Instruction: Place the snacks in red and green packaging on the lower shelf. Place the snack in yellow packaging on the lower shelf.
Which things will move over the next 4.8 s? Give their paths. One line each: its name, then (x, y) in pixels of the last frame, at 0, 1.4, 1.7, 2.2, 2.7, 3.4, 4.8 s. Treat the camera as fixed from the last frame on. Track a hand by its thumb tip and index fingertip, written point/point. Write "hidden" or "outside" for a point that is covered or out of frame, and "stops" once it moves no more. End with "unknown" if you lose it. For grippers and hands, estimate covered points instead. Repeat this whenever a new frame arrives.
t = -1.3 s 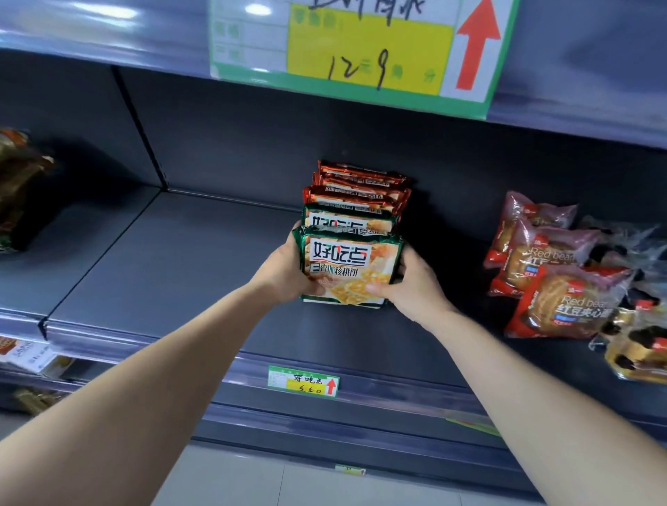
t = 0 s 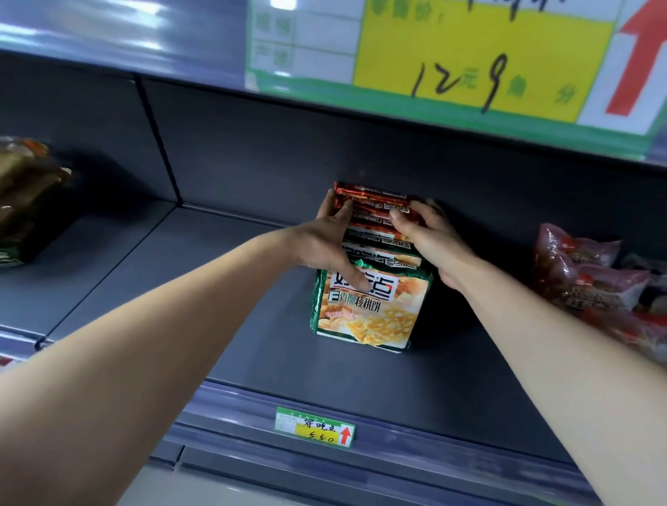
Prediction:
red and green biscuit packs: (371, 276) (376, 271) (361, 275) (367, 267) (376, 257) stops
yellow rice cracker packs: (26, 198) (26, 198) (26, 198) (26, 198) (26, 198) outside outside
left hand: (367, 285)/(351, 195) (353, 285)/(342, 200) (338, 283)/(326, 201) unknown
right hand: (387, 205)/(408, 197) (383, 217)/(412, 199) (363, 206)/(391, 198) unknown

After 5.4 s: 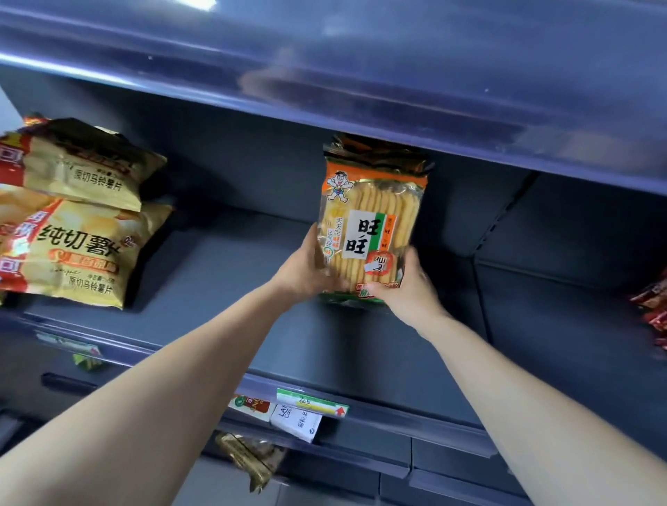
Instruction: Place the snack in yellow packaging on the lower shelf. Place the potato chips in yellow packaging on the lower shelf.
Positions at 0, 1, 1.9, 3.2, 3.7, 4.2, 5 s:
yellow potato chip bag: (78, 167) (78, 167) (78, 167) (78, 167) (84, 171) (154, 180) (202, 170)
yellow potato chip bag: (78, 248) (78, 248) (78, 248) (78, 248) (78, 248) (78, 248) (44, 207)
left hand: (347, 287)/(333, 232) (330, 293)/(313, 255) (327, 294)/(317, 253) (34, 232)/(35, 216) (28, 143)/(41, 173) (98, 184)/(80, 179) (35, 185)/(24, 182)
right hand: (366, 283)/(388, 251) (377, 292)/(402, 268) (381, 288)/(404, 262) (158, 243)/(176, 238) (110, 179)/(122, 184) (155, 194)/(174, 196) (203, 204)/(218, 206)

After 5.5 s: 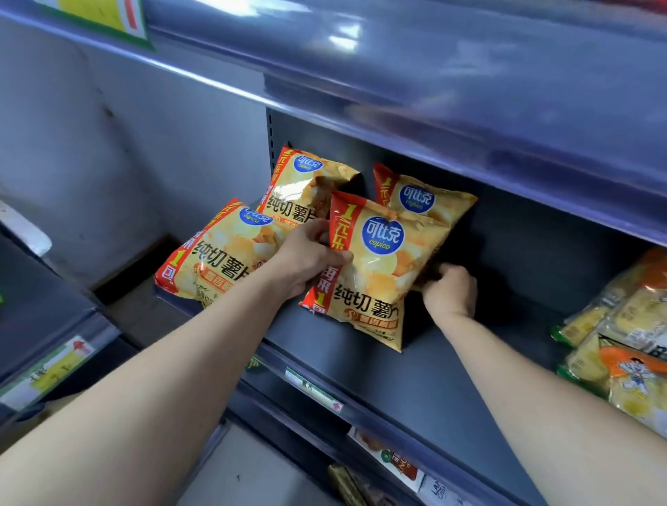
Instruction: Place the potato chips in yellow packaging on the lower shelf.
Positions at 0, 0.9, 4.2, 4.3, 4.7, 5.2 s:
yellow potato chip bag: (373, 269) (374, 290) (375, 293) (375, 293) (374, 296) (385, 255)
yellow potato chip bag: (221, 256) (221, 256) (317, 215) (318, 218) (315, 217) (293, 213)
yellow potato chip bag: (302, 188) (297, 184) hidden (325, 153) stops
left hand: (352, 260)/(345, 235) (331, 226)/(320, 198) (305, 249)/(267, 184) (302, 253)/(261, 182) (312, 256)/(259, 186) (345, 262)/(308, 187)
right hand: (434, 282)/(429, 273) (359, 191)/(363, 186) unknown

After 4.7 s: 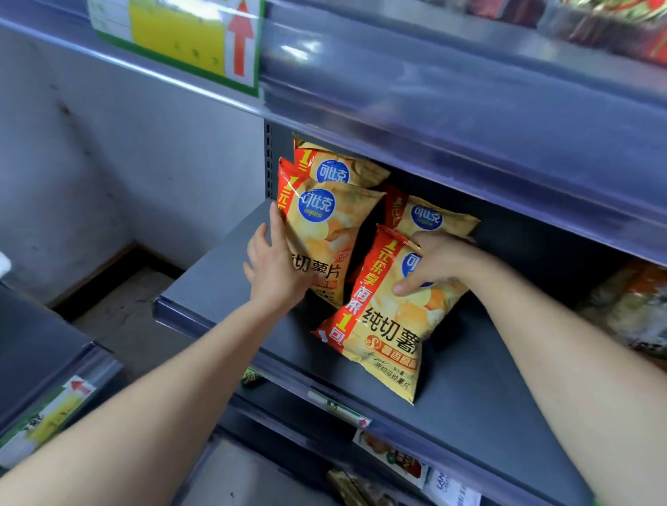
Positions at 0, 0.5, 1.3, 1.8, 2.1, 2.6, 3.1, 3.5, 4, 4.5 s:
yellow potato chip bag: (394, 311) (404, 271) (399, 304) (406, 279) (411, 262) (410, 258) (411, 271) (410, 279) (412, 256) (413, 257)
yellow potato chip bag: (321, 230) (305, 227) (323, 229) (326, 229) (325, 227) (319, 228) (326, 240) (324, 244) (317, 230) (316, 233)
left hand: (325, 271)/(268, 201) (364, 278)/(325, 204) (304, 257)/(291, 184) (340, 253)/(289, 182) (323, 252)/(296, 180) (343, 252)/(285, 173) (345, 264)/(300, 180) (331, 279)/(292, 194) (331, 264)/(277, 192) (312, 278)/(272, 206)
right hand: (391, 299)/(403, 261) (395, 249)/(404, 220) (382, 308)/(396, 214) (388, 321)/(394, 237) (392, 306)/(394, 229) (394, 297)/(392, 226) (385, 314)/(402, 232) (387, 348)/(394, 258) (420, 310)/(387, 256) (421, 301)/(390, 259)

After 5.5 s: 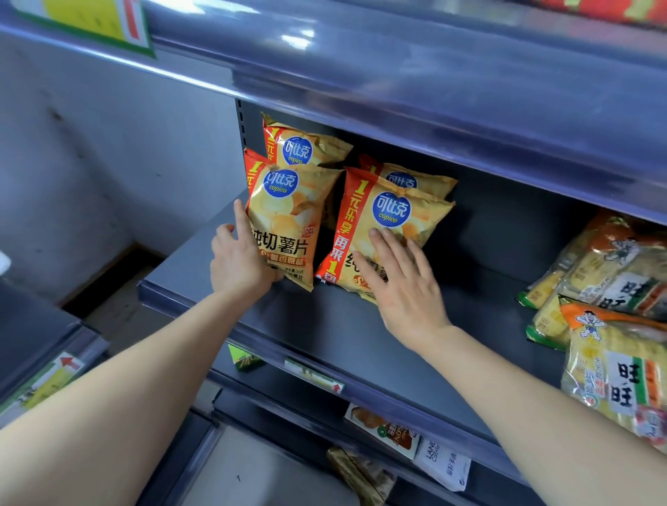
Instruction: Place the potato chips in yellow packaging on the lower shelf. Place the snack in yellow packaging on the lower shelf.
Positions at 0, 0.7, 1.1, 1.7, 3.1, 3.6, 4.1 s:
yellow rice cracker packs: (607, 329) (607, 329) (607, 329) (571, 343) (548, 291) (554, 290) (546, 280)
left hand: (284, 272)/(234, 200) (297, 280)/(257, 224) (365, 292)/(344, 252) (577, 402)/(532, 365) (561, 368)/(521, 317) (548, 360)/(538, 345) (539, 339)/(525, 335)
right hand: (395, 288)/(364, 246) (410, 312)/(395, 268) (476, 345)/(479, 308) (654, 427)/outside (612, 378)/(628, 353) (611, 382)/(618, 376) (604, 363)/(604, 355)

